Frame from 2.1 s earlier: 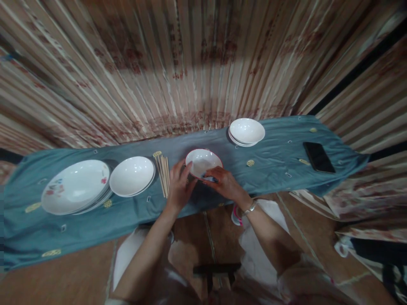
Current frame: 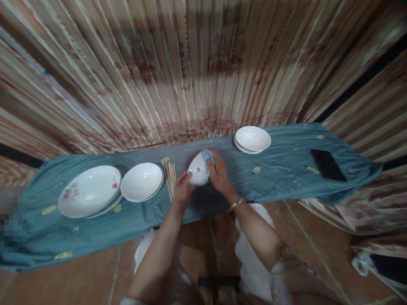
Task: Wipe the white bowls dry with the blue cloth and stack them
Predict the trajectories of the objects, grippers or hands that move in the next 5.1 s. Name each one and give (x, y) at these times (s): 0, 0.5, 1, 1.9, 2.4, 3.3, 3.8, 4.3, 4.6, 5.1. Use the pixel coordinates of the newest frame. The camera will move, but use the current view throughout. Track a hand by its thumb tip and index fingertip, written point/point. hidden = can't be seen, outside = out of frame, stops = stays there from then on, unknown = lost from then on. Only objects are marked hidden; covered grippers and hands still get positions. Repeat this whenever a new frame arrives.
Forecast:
small blue cloth: (209, 157) (213, 156) (205, 160) (214, 158) (219, 157) (200, 166) (214, 160) (214, 165) (219, 158) (212, 157)
left hand: (193, 170)/(195, 171) (193, 172)/(192, 171) (195, 174)/(194, 172) (188, 176)/(190, 175) (194, 173)/(200, 172) (190, 172)/(191, 175) (188, 171)/(188, 175) (184, 172)/(187, 171) (188, 174)/(190, 173) (187, 177)/(184, 167)

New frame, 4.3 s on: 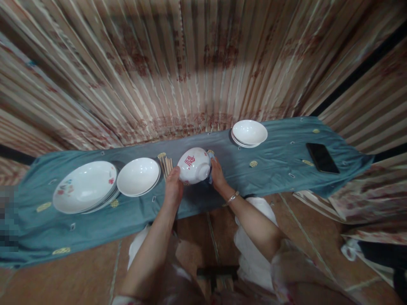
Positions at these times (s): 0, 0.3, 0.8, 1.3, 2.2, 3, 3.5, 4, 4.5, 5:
small blue cloth: (211, 159) (216, 152) (209, 152) (196, 161) (210, 155) (217, 150) (204, 153) (207, 152) (210, 157) (216, 147)
left hand: (181, 166)/(184, 165) (185, 168)/(187, 167) (184, 171)/(181, 161) (186, 168)/(185, 167) (182, 166)/(181, 166) (186, 170)/(187, 168) (183, 168)/(185, 163) (181, 165)/(181, 166) (181, 167)/(181, 167) (188, 170)/(191, 169)
right hand: (211, 156)/(206, 153) (215, 152)/(210, 149) (208, 152)/(204, 147) (196, 167)/(189, 154) (208, 156)/(204, 150) (214, 151)/(211, 147) (204, 155)/(200, 146) (205, 153)/(200, 149) (208, 153)/(204, 153) (215, 148)/(211, 146)

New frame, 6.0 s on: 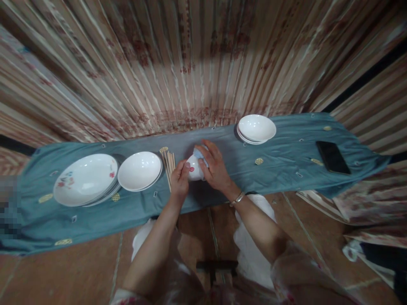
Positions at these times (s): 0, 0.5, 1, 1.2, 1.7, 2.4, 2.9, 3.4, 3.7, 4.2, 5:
white bowl with red pattern: (196, 165) (198, 162) (195, 161) (195, 162) (199, 161) (196, 164) (195, 162) (192, 162) stops
small blue cloth: (200, 154) (211, 146) (212, 160) (211, 162) (215, 145) (208, 147) (210, 147) (209, 153) (208, 159) (206, 168) (195, 163)
left hand: (192, 161)/(191, 165) (187, 160)/(187, 165) (183, 160)/(182, 164) (181, 159)/(181, 164) (188, 164)/(191, 166) (188, 163)/(185, 156) (187, 162)/(185, 161) (182, 163)/(180, 162) (181, 164)/(180, 162) (181, 162)/(179, 161) (188, 165)/(185, 161)
right hand: (200, 159)/(194, 148) (210, 147)/(204, 144) (211, 150)/(206, 149) (210, 150)/(206, 149) (214, 145)/(209, 143) (208, 151)/(204, 142) (210, 148)/(205, 143) (210, 153)/(203, 147) (209, 158)/(202, 156) (205, 168)/(203, 161) (199, 171)/(192, 156)

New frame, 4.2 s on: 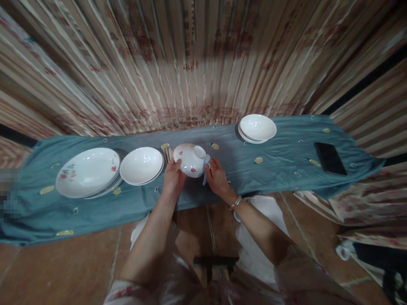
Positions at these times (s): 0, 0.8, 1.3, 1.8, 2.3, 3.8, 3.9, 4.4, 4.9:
white bowl with red pattern: (189, 160) (193, 159) (199, 160) (201, 159) (195, 160) (196, 157) (198, 157) (206, 160) (205, 159)
small blue cloth: (207, 165) (196, 159) (205, 150) (216, 156) (211, 171) (201, 162) (201, 159) (215, 148) (221, 158)
left hand: (183, 158)/(180, 157) (190, 161)/(187, 157) (198, 164)/(195, 158) (198, 165)/(196, 160) (189, 161)/(186, 156) (194, 161)/(191, 157) (197, 161)/(194, 157) (205, 166)/(204, 162) (200, 163)/(198, 158)
right hand: (205, 165)/(204, 158) (200, 167)/(193, 153) (205, 154)/(201, 144) (214, 147)/(216, 155) (212, 162)/(213, 168) (205, 168)/(195, 161) (206, 165)/(197, 157) (216, 153)/(210, 147) (219, 153)/(217, 155)

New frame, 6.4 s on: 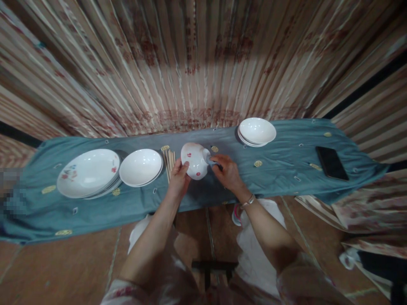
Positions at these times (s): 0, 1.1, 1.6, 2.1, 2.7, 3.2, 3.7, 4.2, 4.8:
small blue cloth: (211, 160) (210, 154) (211, 158) (211, 157) (213, 161) (207, 155) (216, 154) (212, 169) (204, 167)
left hand: (189, 161)/(187, 157) (194, 163)/(192, 159) (193, 162)/(191, 157) (194, 162)/(193, 159) (194, 162)/(192, 156) (200, 165)/(199, 159) (200, 166)/(199, 159) (193, 161)/(191, 157) (192, 160)/(188, 156)
right hand: (214, 165)/(207, 161) (216, 160)/(205, 154) (216, 164)/(207, 161) (214, 161)/(205, 155) (215, 165)/(207, 161) (213, 163)/(204, 152) (217, 154)/(211, 147) (212, 167)/(209, 160) (201, 184)/(205, 165)

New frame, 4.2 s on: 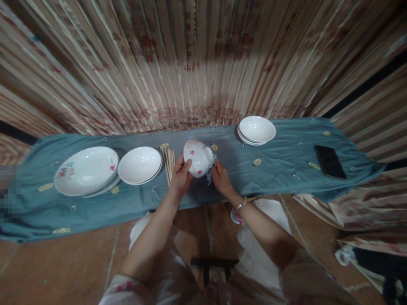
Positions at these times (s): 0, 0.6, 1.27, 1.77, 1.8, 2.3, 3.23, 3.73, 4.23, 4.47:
white bowl with red pattern: (198, 158) (196, 158) (200, 156) (202, 159) (202, 159) (206, 157) (213, 161) (215, 157) (214, 158) (218, 159)
small blue cloth: (211, 168) (204, 165) (206, 155) (196, 143) (197, 142) (215, 145) (223, 148) (223, 146) (221, 143) (227, 138)
left hand: (192, 159)/(191, 155) (191, 158)/(188, 154) (197, 162)/(196, 155) (200, 164)/(200, 159) (200, 165)/(201, 159) (202, 166)/(204, 162) (212, 177)/(218, 173) (210, 169)/(212, 168) (207, 164)/(207, 162) (209, 167)/(208, 165)
right hand: (212, 166)/(209, 158) (201, 182)/(205, 164) (194, 170)/(190, 152) (198, 149)/(191, 139) (199, 146)/(192, 138) (214, 138)/(206, 149) (223, 147)/(218, 149) (226, 146)/(218, 143) (223, 141)/(218, 149) (228, 136)/(223, 142)

